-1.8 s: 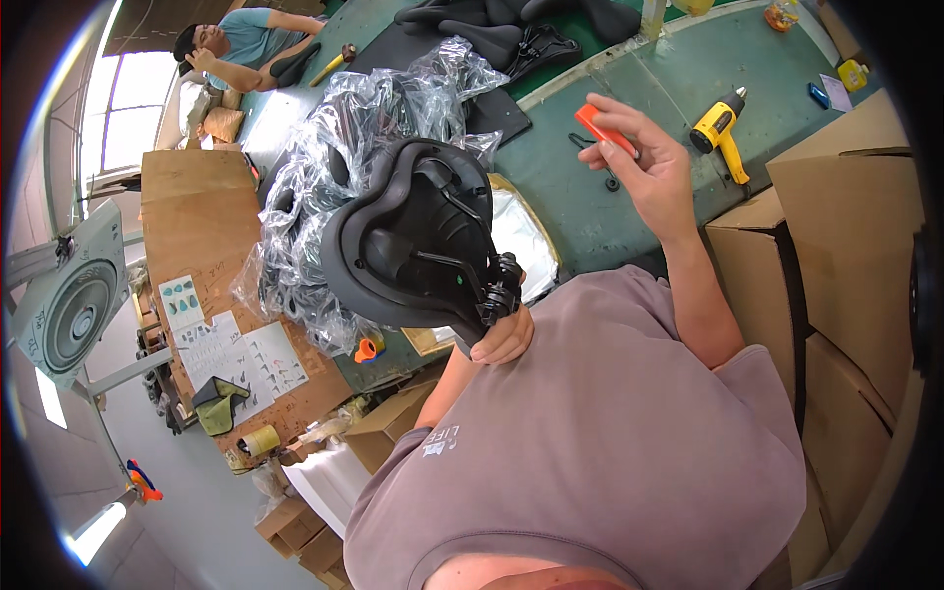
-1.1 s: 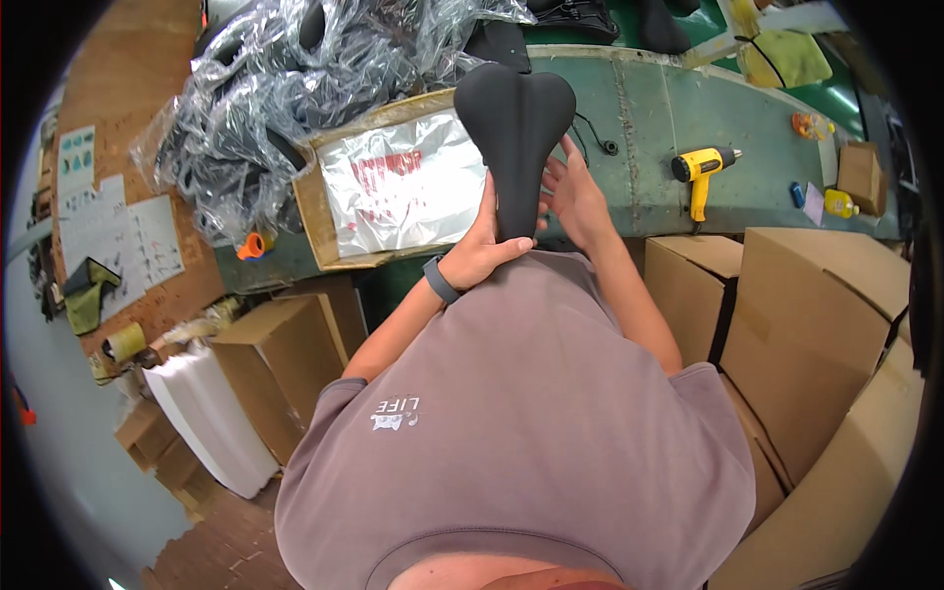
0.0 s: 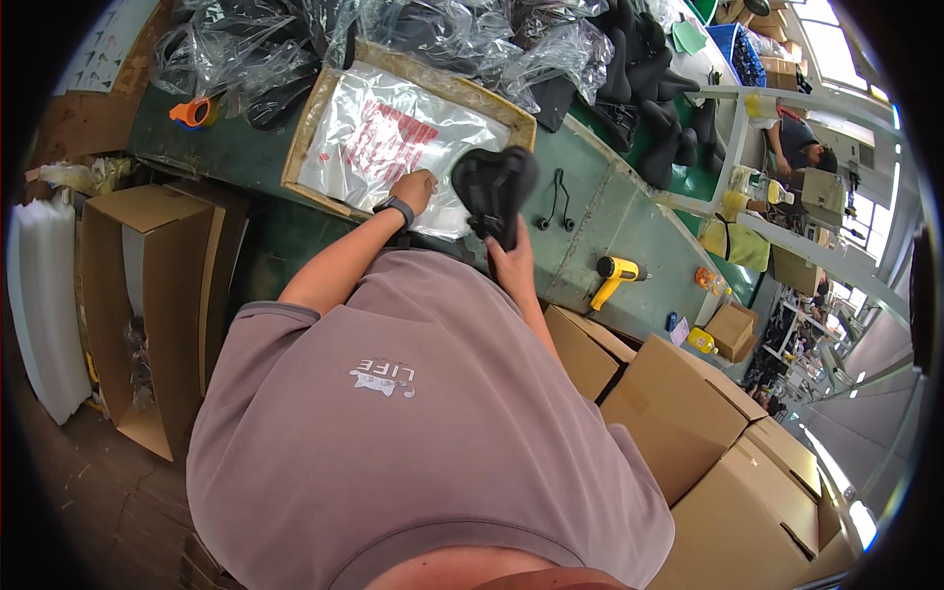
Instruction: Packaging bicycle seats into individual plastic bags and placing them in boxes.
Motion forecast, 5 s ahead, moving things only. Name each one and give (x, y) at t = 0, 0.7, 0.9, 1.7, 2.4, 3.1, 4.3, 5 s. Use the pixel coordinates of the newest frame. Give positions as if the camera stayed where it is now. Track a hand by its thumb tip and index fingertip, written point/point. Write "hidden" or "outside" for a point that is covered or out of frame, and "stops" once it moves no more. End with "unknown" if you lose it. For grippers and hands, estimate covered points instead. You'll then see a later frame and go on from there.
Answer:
black bicycle seat: (494, 189) (429, 122) (322, 42) hidden hidden hidden hidden hidden
clear plastic bag: (395, 147) (376, 152) (335, 51) hidden hidden hidden hidden hidden
black bicycle seat: (614, 121) (614, 121) (614, 121) (614, 121) (593, 178) (609, 203) (516, 190) (550, 205)
left hand: (433, 178)/(435, 182) (323, 212)/(336, 212) (363, 83)/(366, 63) (493, 241)/(502, 226) (488, 236)/(493, 216) (513, 218)/(521, 202) (442, 127)/(465, 108) (476, 157)/(466, 155)
right hand: (488, 239)/(513, 212) (445, 159)/(441, 155) (392, 173)/(381, 141) (602, 171)/(615, 166) (636, 201)/(611, 190) (621, 268)/(590, 240) (564, 256)/(484, 272) (588, 270)/(514, 272)

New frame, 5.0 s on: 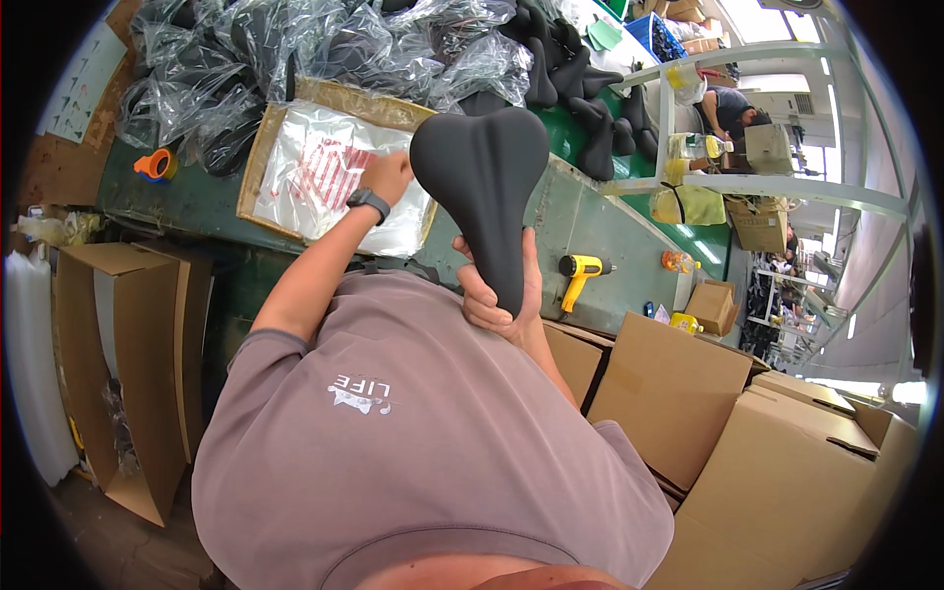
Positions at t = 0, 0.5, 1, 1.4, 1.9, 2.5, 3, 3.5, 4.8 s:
black bicycle seat: (484, 184) (505, 265) (515, 243) (398, 160) (401, 189) outside hidden hidden hidden
clear plastic bag: (336, 174) (348, 179) (345, 176) (326, 179) (388, 191) outside hidden hidden hidden
black bicycle seat: (596, 149) (596, 149) (596, 149) (596, 149) (596, 149) (596, 149) (596, 149) (596, 149) (443, 201)
black bicycle seat: (576, 102) (576, 102) (576, 102) (576, 102) (576, 102) (576, 102) (590, 111) (559, 170) (559, 170)
left hand: (412, 169)/(403, 170) (403, 202)/(400, 204) (387, 188)/(381, 191) (364, 202)/(374, 204) (416, 271)/(414, 274) (204, 9)/(200, 9) (448, 204)/(459, 191) (446, 193)/(456, 181) (482, 207)/(472, 216)
right hand: (533, 228)/(456, 240) (498, 322)/(492, 308) (503, 293)/(517, 277) (409, 194)/(398, 198) (417, 235)/(439, 188) (479, 157)/(482, 138) (572, 97)/(578, 127) (569, 154)/(586, 153) (518, 222)/(537, 216)

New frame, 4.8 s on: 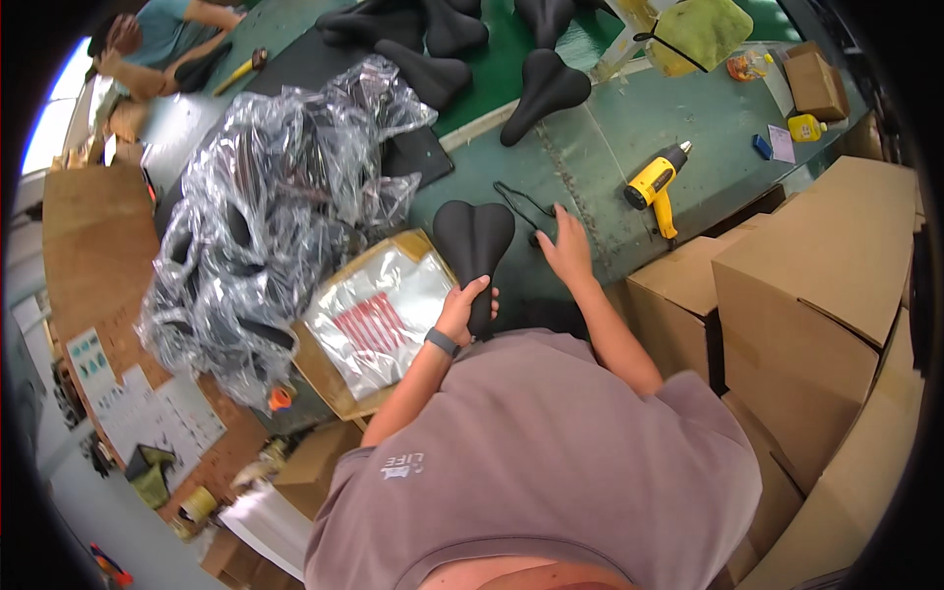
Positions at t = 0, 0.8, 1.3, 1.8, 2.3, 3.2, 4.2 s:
black bicycle seat: (474, 251) (543, 269) (544, 269) (547, 264) (546, 267) (540, 274) (579, 272)
black wire roller tool: (525, 211) (537, 328) (529, 301) (532, 310) (536, 299) (542, 245) (562, 207)
left hand: (485, 276)/(488, 281) (523, 296)/(555, 309) (525, 299)/(554, 309) (528, 298)/(554, 308) (529, 297)/(558, 309) (515, 301)/(543, 310) (441, 296)/(435, 299)
right hand: (543, 230)/(558, 204) (535, 321)/(557, 313) (525, 293)/(545, 283) (529, 306)/(550, 294) (532, 295)/(550, 285) (524, 240)/(542, 244) (569, 302)/(555, 313)

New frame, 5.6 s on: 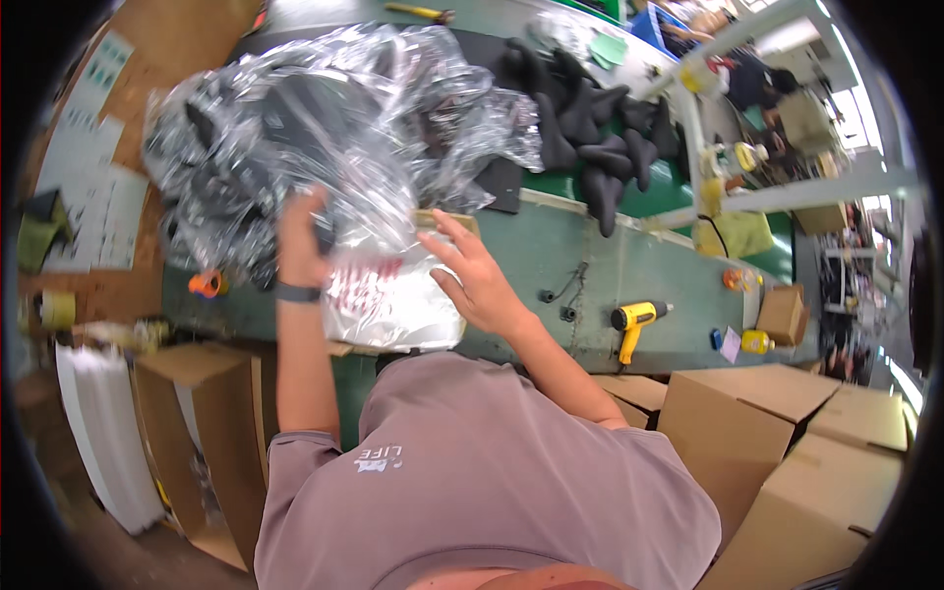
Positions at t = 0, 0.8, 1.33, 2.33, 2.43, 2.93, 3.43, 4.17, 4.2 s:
black bicycle seat: (602, 196) (596, 202) (507, 273) (518, 314) (487, 306) (413, 275) (460, 270) (282, 98) (280, 91)
clear plastic bag: (391, 295) (391, 295) (391, 295) (378, 280) (379, 281) (360, 305) (452, 276) (268, 111) (263, 106)
left hand: (318, 193)/(321, 180) (473, 272)/(480, 244) (555, 333)/(583, 299) (410, 283)/(411, 287) (411, 285)/(411, 287) (332, 312)/(339, 311) (462, 375)/(461, 375) (303, 158)/(270, 155) (312, 163)/(274, 157)
right hand: (442, 273)/(434, 231) (609, 236)/(599, 226) (557, 332)/(496, 375) (503, 366)/(516, 354) (484, 352)/(497, 335) (433, 304)/(423, 301) (471, 317)/(488, 287) (564, 168)/(575, 144) (568, 163)/(576, 141)

